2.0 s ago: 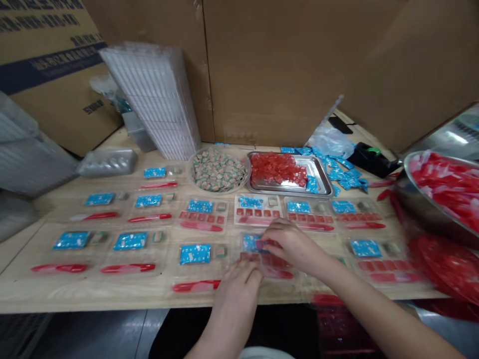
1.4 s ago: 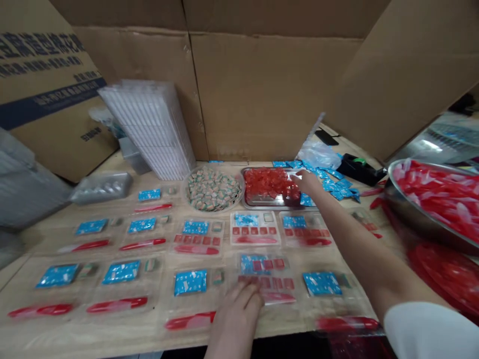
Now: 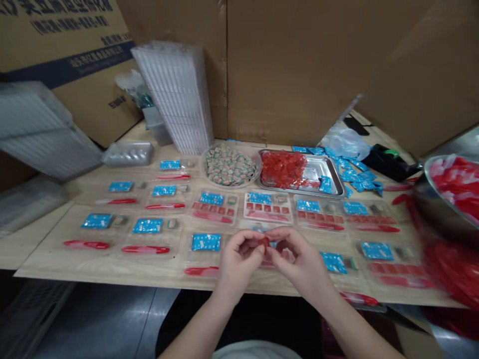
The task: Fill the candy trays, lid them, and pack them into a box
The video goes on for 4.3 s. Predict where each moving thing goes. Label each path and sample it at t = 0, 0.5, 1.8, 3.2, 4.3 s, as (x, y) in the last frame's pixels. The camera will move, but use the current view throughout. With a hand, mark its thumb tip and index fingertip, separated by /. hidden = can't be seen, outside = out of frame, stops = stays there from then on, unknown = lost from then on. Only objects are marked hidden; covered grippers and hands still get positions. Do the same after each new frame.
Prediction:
clear plastic candy insert tray: (268, 255) (268, 255) (262, 248) (212, 207) (214, 211)
small bunch of red candies: (264, 242) (262, 262) (250, 233) hidden hidden
left hand: (265, 248)/(262, 239) (262, 260)/(258, 257) (258, 266)/(263, 266) (210, 183)/(213, 183) (211, 224)/(218, 204)
right hand: (271, 247)/(268, 237) (271, 261)/(261, 254) (249, 235)/(249, 236) (254, 239)/(244, 222) (245, 208)/(236, 204)

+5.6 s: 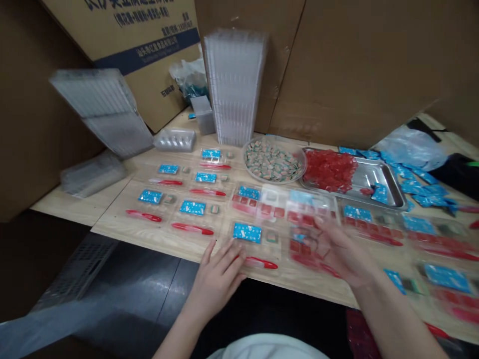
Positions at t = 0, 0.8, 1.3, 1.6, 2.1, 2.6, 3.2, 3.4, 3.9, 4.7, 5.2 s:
clear plastic candy insert tray: (288, 212) (255, 251) (251, 250) (249, 249) (245, 248) stops
clear plastic candy insert tray: hidden hidden (299, 126) (302, 126) (315, 214) (343, 217) (329, 253) (326, 256) (318, 254) (330, 262) (322, 260)
small bunch of red candies: hidden hidden hidden hidden hidden hidden (327, 234) (323, 235) (313, 233) (337, 259) (359, 254)
left hand: (234, 271)/(243, 255) (245, 271)/(250, 248) unknown
right hand: (312, 221)/(306, 222) (308, 244)/(304, 230) (311, 124)/(315, 117) (320, 123)/(318, 126) (362, 209)/(348, 207) (375, 209)/(376, 195) (330, 243)/(325, 232) (329, 243)/(320, 232) (323, 241)/(312, 233) (343, 267)/(337, 254) (362, 259)/(354, 250)

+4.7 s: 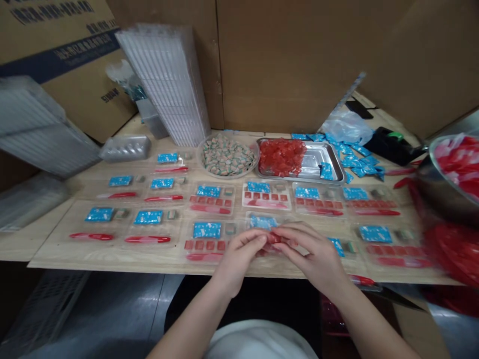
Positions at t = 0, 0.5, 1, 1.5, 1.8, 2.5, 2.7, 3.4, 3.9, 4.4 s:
clear plastic candy insert tray: (268, 242) (271, 242) (271, 242) (279, 260) (260, 231) (268, 235) (268, 235) (274, 235) stops
small bunch of red candies: (272, 238) (298, 230) (282, 243) hidden hidden hidden hidden hidden hidden hidden
small bunch of red candies: hidden hidden hidden hidden hidden hidden hidden (286, 168) (279, 209) (276, 208)
left hand: (271, 237)/(276, 241) (266, 265)/(270, 247) (266, 258)/(272, 241) (254, 249)/(272, 242) (242, 216)/(243, 207) (281, 233)/(289, 225) (276, 247)/(285, 240) (269, 238)/(279, 227) (277, 211)/(278, 202) (277, 211)/(274, 200)
right hand: (278, 245)/(272, 234) (299, 234)/(296, 227) (286, 244)/(281, 242) (274, 224)/(267, 224) (278, 187)/(271, 195) (302, 169)/(289, 164) (300, 166)/(294, 164) (288, 165)/(285, 167) (286, 215)/(289, 216) (301, 221)/(302, 224)

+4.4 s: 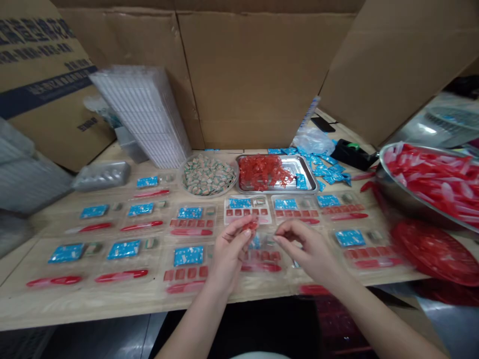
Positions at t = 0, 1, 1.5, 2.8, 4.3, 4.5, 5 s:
small bunch of red candies: (251, 226) (242, 228) (250, 236) (271, 246) hidden hidden hidden
left hand: (251, 230)/(249, 218) (242, 233)/(240, 222) (257, 236)/(249, 229) (247, 279)/(256, 273) (250, 274)/(254, 278) stops
right hand: (275, 237)/(277, 239) (324, 215)/(331, 227) outside (271, 248)/(267, 244) (272, 219)/(270, 220) (280, 177)/(274, 176) (255, 246)/(254, 245)

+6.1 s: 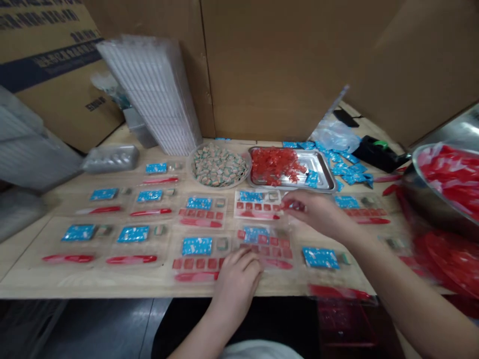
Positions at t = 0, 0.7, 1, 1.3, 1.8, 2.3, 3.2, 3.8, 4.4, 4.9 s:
clear plastic candy insert tray: (265, 247) (263, 246) (260, 259) (205, 237) (127, 209) (152, 206) stops
clear plastic candy insert tray: hidden hidden hidden hidden hidden hidden hidden (227, 163) (237, 224) (255, 236)
left hand: (259, 272)/(264, 275) (259, 272)/(263, 275) (249, 276)/(256, 277) (181, 244)/(179, 226) (96, 217)/(89, 215) (119, 200)/(114, 194) (158, 214)/(162, 204) (186, 227)/(193, 220) (207, 233)/(208, 221) (220, 237)/(215, 222)
right hand: (284, 206)/(281, 204) (285, 232)/(274, 213) (301, 259)/(284, 242) (246, 243)/(241, 225) (217, 232)/(214, 217) (219, 230)/(217, 218) (224, 182)/(223, 181) (213, 173)/(210, 168) (254, 252)/(238, 240) (275, 246)/(263, 238)

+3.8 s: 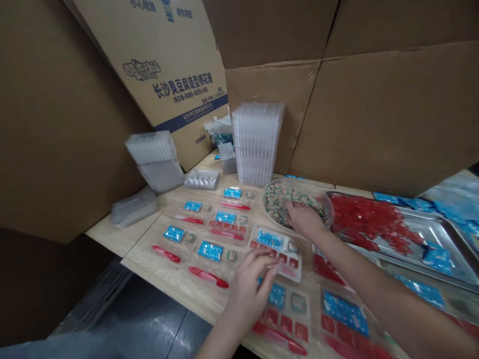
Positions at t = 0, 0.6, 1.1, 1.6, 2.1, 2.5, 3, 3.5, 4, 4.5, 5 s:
clear plastic candy insert tray: (303, 204) (332, 291) (356, 318) (364, 349) (384, 358) (384, 358) (384, 358) (384, 358) (384, 358) (359, 342) (361, 341)
small bunch of red candies: hidden hidden hidden (424, 253) (411, 339) outside outside outside outside (379, 336) hidden
left hand: (273, 269)/(280, 263) (310, 293)/(300, 273) (316, 300)/(300, 274) outside (405, 324)/(401, 325) (409, 358)/(388, 351) outside/(397, 337) outside outside outside outside
right hand: (289, 212)/(286, 206) (365, 346)/(349, 320) outside/(386, 334) (419, 259)/(412, 257) (435, 345)/(416, 341) (420, 358)/outside outside unknown

